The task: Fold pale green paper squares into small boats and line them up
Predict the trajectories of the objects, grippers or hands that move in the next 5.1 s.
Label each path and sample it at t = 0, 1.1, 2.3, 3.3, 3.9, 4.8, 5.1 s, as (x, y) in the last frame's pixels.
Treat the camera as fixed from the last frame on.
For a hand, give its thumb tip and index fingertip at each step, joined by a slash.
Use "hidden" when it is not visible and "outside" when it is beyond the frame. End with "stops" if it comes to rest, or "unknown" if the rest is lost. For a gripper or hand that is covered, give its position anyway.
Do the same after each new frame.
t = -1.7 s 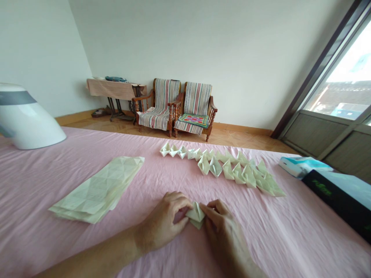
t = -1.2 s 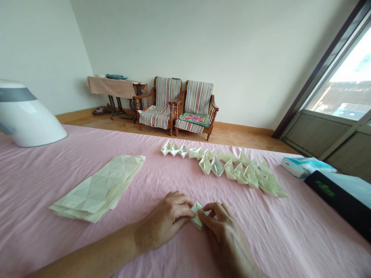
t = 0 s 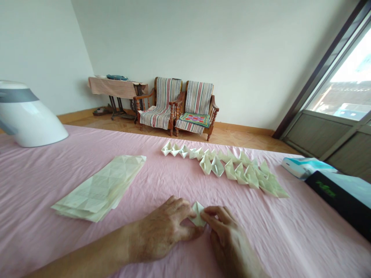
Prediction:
pale green folded paper boat: (198, 214) (199, 214) (197, 218) (196, 221) stops
left hand: (191, 236)/(204, 234) (185, 232)/(202, 234) (196, 216)/(196, 218) (192, 214)/(195, 222) (188, 210)/(190, 218) (185, 215)/(189, 220) (186, 217)/(191, 219)
right hand: (216, 230)/(197, 220) (205, 215)/(205, 212) (203, 218)/(200, 222) (208, 218)/(203, 224) (207, 217)/(204, 222) (205, 220)/(202, 227) (208, 220)/(205, 227)

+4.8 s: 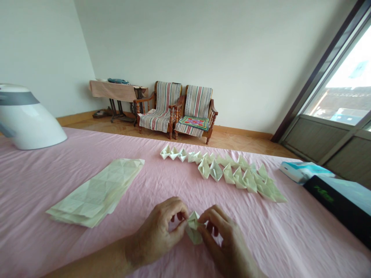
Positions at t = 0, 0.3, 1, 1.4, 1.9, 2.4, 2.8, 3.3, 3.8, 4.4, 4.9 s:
pale green folded paper boat: (194, 227) (195, 227) (194, 214) (194, 206) (193, 203) (195, 216) (196, 221) (196, 227) (198, 223) (195, 222) (195, 219)
left hand: (183, 221)/(186, 226) (183, 222)/(189, 225) (183, 206)/(184, 213) (175, 199)/(176, 203) (171, 195)/(171, 201) (182, 213)/(189, 208) (184, 241)/(198, 221) (193, 243)/(199, 230) (188, 226)/(191, 233) (186, 228)/(187, 233) (184, 221)/(183, 222)
right hand: (202, 225)/(199, 233) (206, 226)/(202, 233) (210, 219)/(207, 225) (217, 215)/(214, 223) (220, 215)/(217, 223) (211, 216)/(211, 222) (211, 222)/(210, 226) (211, 223)/(209, 229) (215, 226)/(213, 229) (202, 229)/(199, 230) (207, 229)/(203, 229)

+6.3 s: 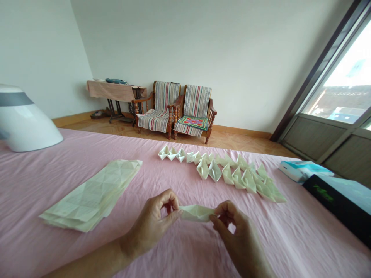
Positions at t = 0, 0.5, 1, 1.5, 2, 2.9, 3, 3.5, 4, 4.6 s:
pale green folded paper boat: (196, 213) (196, 212) (194, 210) (195, 222) stops
left hand: (180, 209)/(175, 215) (181, 208)/(181, 213) (178, 200)/(176, 208) (175, 217)/(177, 219) (189, 226)/(196, 231) (191, 225)/(196, 228) (189, 229)/(200, 227) (186, 233)/(196, 228) (184, 232)/(188, 233) (178, 226)/(185, 232)
right hand: (213, 216)/(217, 220) (213, 218)/(209, 217) (213, 216)/(212, 225) (213, 223)/(213, 227) (213, 218)/(213, 223) (219, 243)/(201, 225) (219, 245)/(201, 225) (212, 246)/(193, 231) (216, 246)/(201, 232) (221, 244)/(208, 238)

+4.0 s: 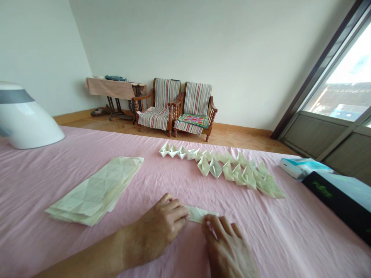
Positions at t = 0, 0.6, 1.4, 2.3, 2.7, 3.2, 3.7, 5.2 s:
pale green folded paper boat: (198, 215) (196, 215) (196, 215) (197, 210) (193, 214) (191, 225) (191, 230) (190, 229)
left hand: (185, 226)/(189, 227) (180, 221)/(186, 226) (176, 221)/(182, 229) (180, 217)/(192, 217) (186, 219)/(188, 223) (183, 217)/(187, 227) (185, 223)/(196, 235) (179, 224)/(185, 234)
right hand: (216, 239)/(202, 226) (221, 238)/(208, 232) (212, 225)/(204, 219) (213, 226)/(208, 231) (207, 229)/(204, 237) (212, 224)/(206, 212) (211, 229)/(200, 223) (205, 232)/(196, 230)

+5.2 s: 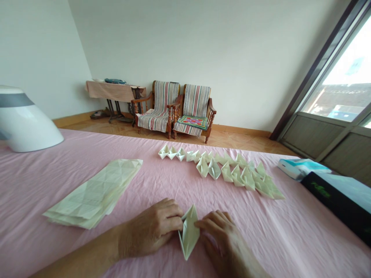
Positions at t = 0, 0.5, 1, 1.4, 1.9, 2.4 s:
pale green folded paper boat: (189, 231) (189, 221) (192, 216) (194, 211) (195, 182) (190, 171)
left hand: (178, 226)/(184, 236) (181, 225)/(181, 234) (178, 217)/(180, 218) (170, 196)/(172, 194) (169, 195)/(171, 195) (169, 197)/(173, 199)
right hand: (204, 234)/(195, 232) (196, 243)/(193, 252) (204, 238)/(200, 243) (208, 233)/(206, 244) (200, 195)/(201, 200) (195, 179)/(193, 181)

